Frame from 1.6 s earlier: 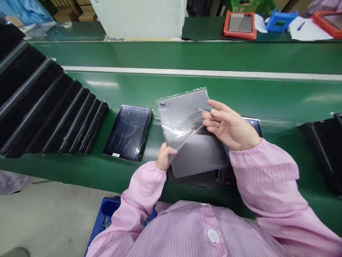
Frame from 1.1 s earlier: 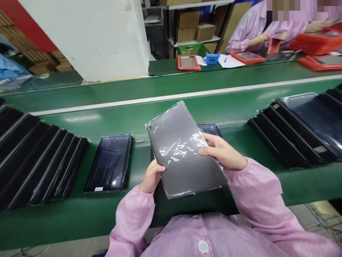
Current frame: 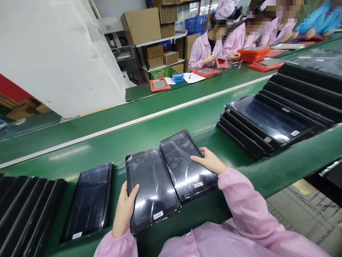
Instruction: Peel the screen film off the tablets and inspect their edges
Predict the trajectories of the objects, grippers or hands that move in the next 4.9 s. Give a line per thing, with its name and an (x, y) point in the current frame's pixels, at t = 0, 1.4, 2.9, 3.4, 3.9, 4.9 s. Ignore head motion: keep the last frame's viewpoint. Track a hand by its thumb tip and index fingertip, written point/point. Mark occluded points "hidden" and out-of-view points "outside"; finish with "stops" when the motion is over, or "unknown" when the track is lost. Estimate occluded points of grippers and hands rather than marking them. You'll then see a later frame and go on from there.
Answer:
tablet with grey back: (152, 188) (148, 186) hidden (277, 112) (274, 109) hidden
black tablet: (187, 164) (165, 212) hidden hidden hidden hidden
left hand: (139, 182)/(134, 177) (133, 187)/(131, 185) unknown
right hand: (191, 157)/(195, 152) (161, 177)/(164, 157) unknown

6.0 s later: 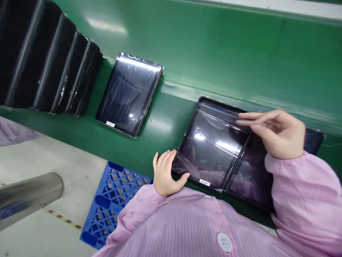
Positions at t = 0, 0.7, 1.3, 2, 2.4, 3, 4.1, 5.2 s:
clear screen film: (214, 146) (229, 154) (250, 161) (261, 164) (269, 165) (257, 161) (206, 160) (247, 154)
left hand: (187, 171)/(177, 152) (186, 176)/(176, 146) (165, 174)/(177, 146) (173, 172)/(179, 148) (175, 170)/(179, 148) (173, 149)/(180, 140) (185, 142)/(188, 129) (189, 133)/(182, 128)
right hand: (248, 127)/(255, 125) (249, 124)/(253, 130) (253, 121)/(269, 130) (255, 121)/(268, 128) (254, 118)/(267, 128) (252, 123)/(259, 129) (250, 171)/(240, 165) (269, 125)/(262, 103)

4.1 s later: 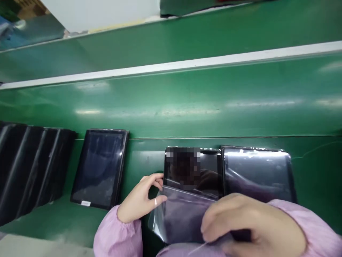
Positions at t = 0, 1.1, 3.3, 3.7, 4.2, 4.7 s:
clear screen film: (187, 218) (190, 202) (194, 204) stops
left hand: (164, 196)/(164, 177) (165, 184)/(158, 179) unknown
right hand: (223, 240)/(204, 245) (217, 181)/(200, 164) (268, 151)/(264, 146) (270, 152)/(265, 148) (276, 155)/(271, 152) (310, 172)/(293, 169)

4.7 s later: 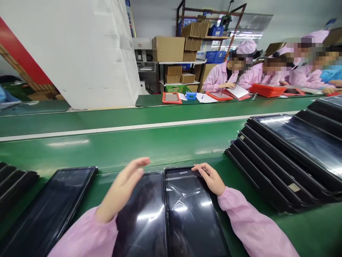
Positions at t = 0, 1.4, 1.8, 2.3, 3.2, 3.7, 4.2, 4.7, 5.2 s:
clear screen film: (192, 214) (192, 214) (183, 212) (177, 217) (145, 179) (148, 191) (190, 206) (191, 212) (189, 204)
left hand: (148, 169)/(152, 162) (166, 181)/(163, 169) (166, 180)/(162, 169) (166, 180)/(163, 169) (167, 180)/(164, 167) (167, 180)/(166, 165) (188, 239)/(203, 235) outside/(167, 230) (173, 238)/(172, 243)
right hand: (199, 168)/(197, 171) (197, 171)/(193, 161) (183, 170)/(178, 167) (181, 162)/(180, 157) (188, 159)/(185, 155) (201, 164)/(198, 158) (207, 184)/(202, 192) (194, 181)/(197, 171) (198, 166)/(195, 161)

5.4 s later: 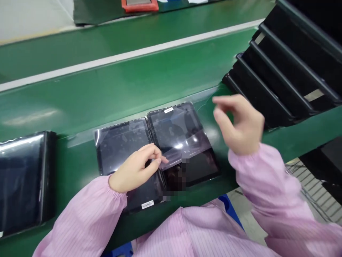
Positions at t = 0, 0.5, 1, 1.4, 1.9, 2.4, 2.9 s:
left hand: (161, 158)/(158, 163) (159, 154)/(156, 163) (158, 150)/(154, 159) stops
right hand: (210, 119)/(204, 111) (193, 185)/(188, 184) (195, 190)/(188, 186) (191, 188)/(186, 186) stops

